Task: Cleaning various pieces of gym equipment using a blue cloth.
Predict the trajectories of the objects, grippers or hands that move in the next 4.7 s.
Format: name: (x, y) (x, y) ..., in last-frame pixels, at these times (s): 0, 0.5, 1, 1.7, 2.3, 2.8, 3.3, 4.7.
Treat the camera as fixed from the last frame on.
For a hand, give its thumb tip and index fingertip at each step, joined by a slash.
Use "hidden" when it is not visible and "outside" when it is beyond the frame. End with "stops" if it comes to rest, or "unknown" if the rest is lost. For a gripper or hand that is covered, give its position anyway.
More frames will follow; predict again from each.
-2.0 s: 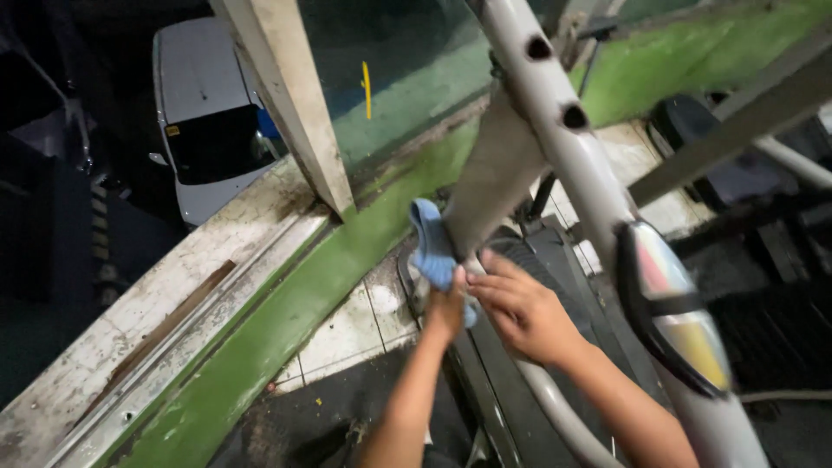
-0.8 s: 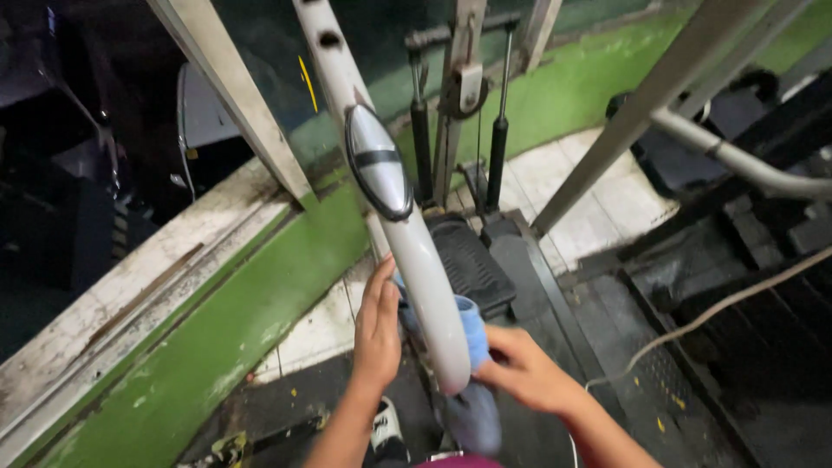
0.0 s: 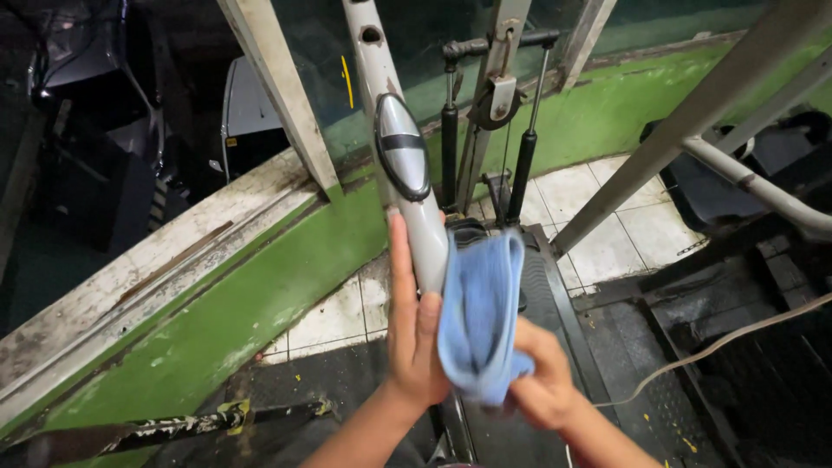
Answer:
blue cloth: (480, 319) (504, 311) (553, 337) (531, 310) (390, 162) (333, 119) (359, 31) (437, 26)
left hand: (427, 293)/(398, 215) (480, 343)/(443, 259) (527, 379)/(511, 309) (522, 346)/(498, 274) (402, 235)/(395, 224) (407, 185)/(359, 138) (417, 157)/(351, 103) (387, 97)/(338, 49)
right hand: (507, 370)/(487, 342) (518, 368)/(516, 314) (543, 379)/(560, 339) (543, 368)/(546, 322) (431, 199)/(418, 143) (388, 142)/(350, 104) (394, 49)/(375, 25) (422, 67)/(397, 30)

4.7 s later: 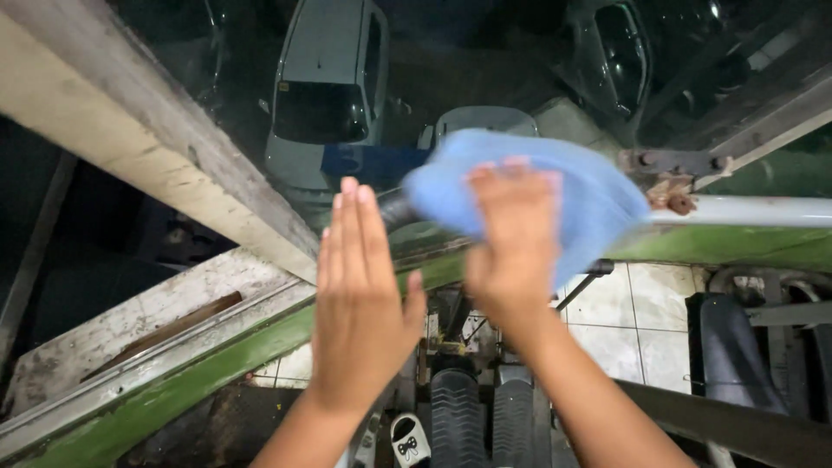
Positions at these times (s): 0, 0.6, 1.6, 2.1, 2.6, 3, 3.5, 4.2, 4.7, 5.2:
blue cloth: (526, 195) (736, 256) (705, 187) (679, 177) (826, 184) (718, 194) outside outside outside outside
left hand: (414, 265)/(363, 191) (534, 263)/(539, 168) (621, 184)/(661, 128) (619, 178)/(629, 146) (648, 167)/(648, 156) (652, 201)/(667, 168) (747, 323)/(795, 268) outside outside outside
right hand: (481, 236)/(465, 180) (795, 258)/(812, 212) (677, 235)/(688, 180) (640, 208)/(656, 158) (774, 196)/(810, 169) (669, 211)/(699, 176) (799, 331)/outside outside outside outside

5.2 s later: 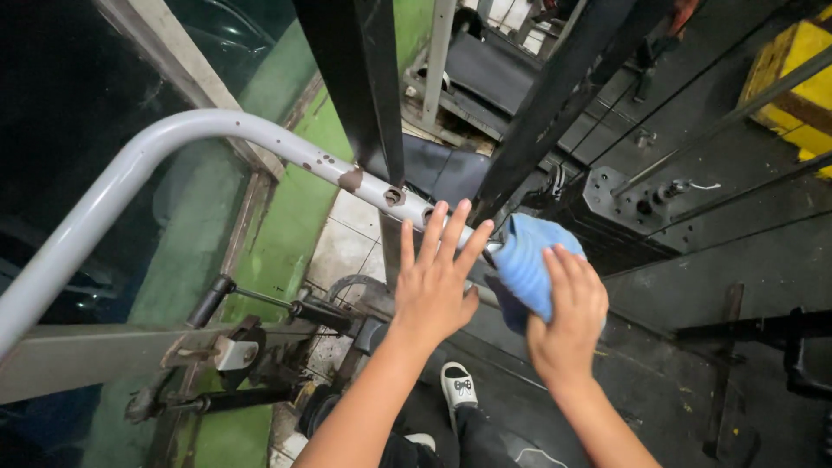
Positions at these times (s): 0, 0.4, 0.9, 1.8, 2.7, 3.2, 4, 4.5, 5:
blue cloth: (533, 266) (514, 303) (443, 271) (395, 259) (342, 88) outside (286, 39) (311, 102) (181, 447)
left hand: (471, 292)/(490, 221) (453, 285)/(453, 239) (431, 329)/(418, 285) (379, 304)/(354, 273) (346, 104)/(335, 74) (360, 136)/(343, 119) (337, 133)/(304, 104) (300, 195)/(278, 160) outside
right hand: (544, 313)/(545, 255) (523, 339)/(503, 309) (433, 310)/(429, 273) (388, 293)/(365, 267) (341, 157)/(328, 89) (309, 66)/outside (297, 106)/(252, 32) (338, 159)/(294, 103) (234, 443)/(174, 416)

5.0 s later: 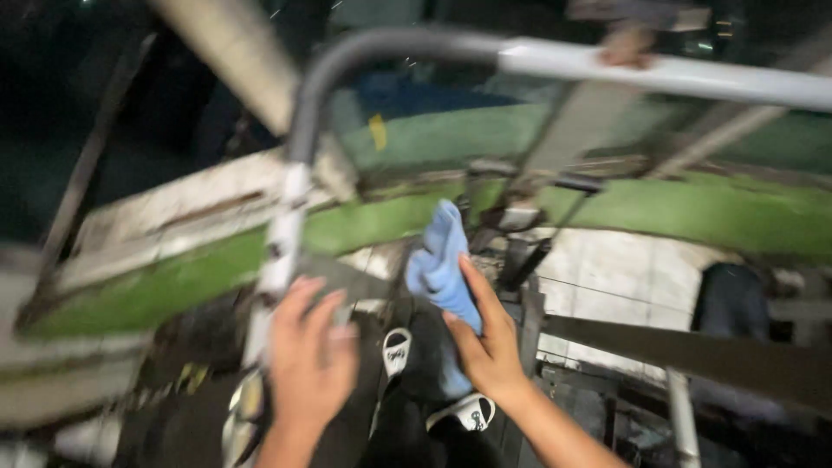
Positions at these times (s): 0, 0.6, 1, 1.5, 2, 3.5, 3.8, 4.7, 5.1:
blue cloth: (445, 276) (238, 351) (226, 333) (83, 417) outside outside outside outside outside
left hand: (354, 326)/(351, 300) (254, 398)/(228, 357) (263, 383)/(263, 353) (219, 421)/(226, 383) (219, 467)/(224, 426) outside outside outside outside
right hand: (456, 315)/(467, 261) (240, 444)/(199, 381) (210, 410)/(186, 349) outside/(73, 433) outside outside outside outside outside

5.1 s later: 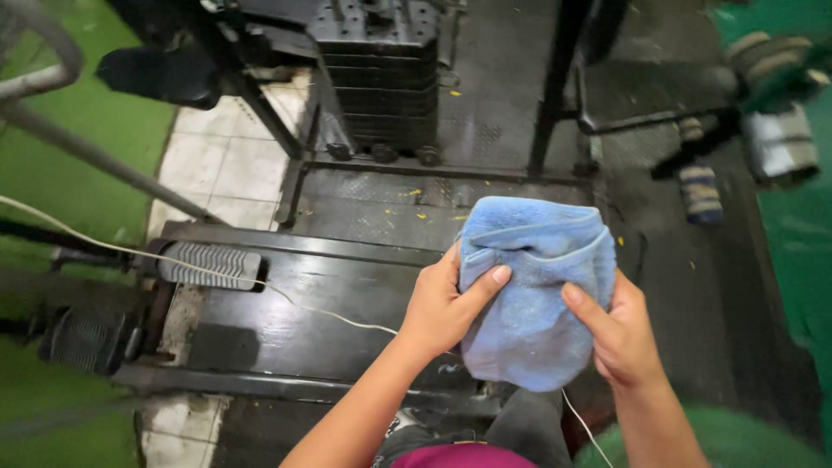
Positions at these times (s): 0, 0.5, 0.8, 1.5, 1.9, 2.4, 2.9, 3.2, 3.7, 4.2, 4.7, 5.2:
blue cloth: (536, 289) (613, 135) (606, 109) (642, 89) (785, 84) (824, 42) (796, 87) outside outside outside outside outside
left hand: (506, 271)/(500, 240) (596, 112)/(576, 95) (588, 85)/(568, 70) (604, 54)/(596, 28) (726, 43)/(713, 29) (820, 45)/(763, 20) (801, 109)/(772, 122) outside/(820, 105) outside outside outside outside
right hand: (571, 290)/(567, 255) (649, 106)/(622, 87) (630, 81)/(605, 66) (653, 172)/(686, 77) (813, 157)/(817, 97) outside outside/(803, 80) outside/(827, 75) outside outside outside outside

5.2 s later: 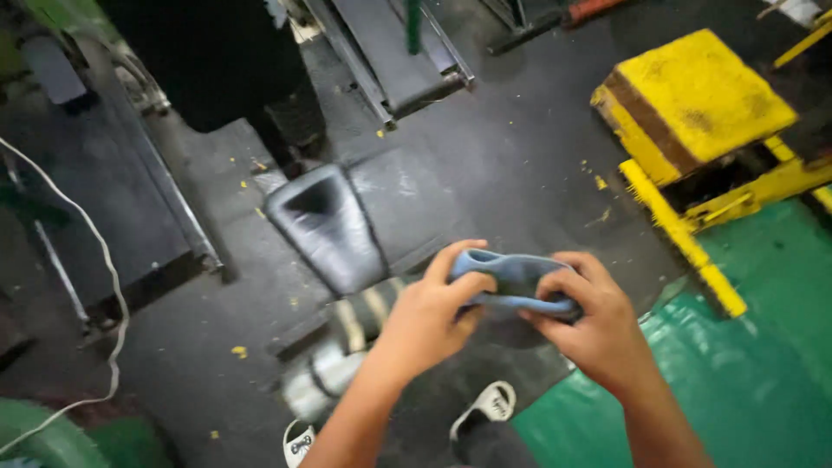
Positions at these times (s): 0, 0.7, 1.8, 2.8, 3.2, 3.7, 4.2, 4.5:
blue cloth: (514, 286) (613, 91) outside outside outside outside outside outside
left hand: (475, 313)/(486, 285) (585, 112)/(585, 86) outside outside outside outside outside outside
right hand: (526, 315)/(546, 293) (627, 110)/(637, 66) outside outside outside outside outside outside

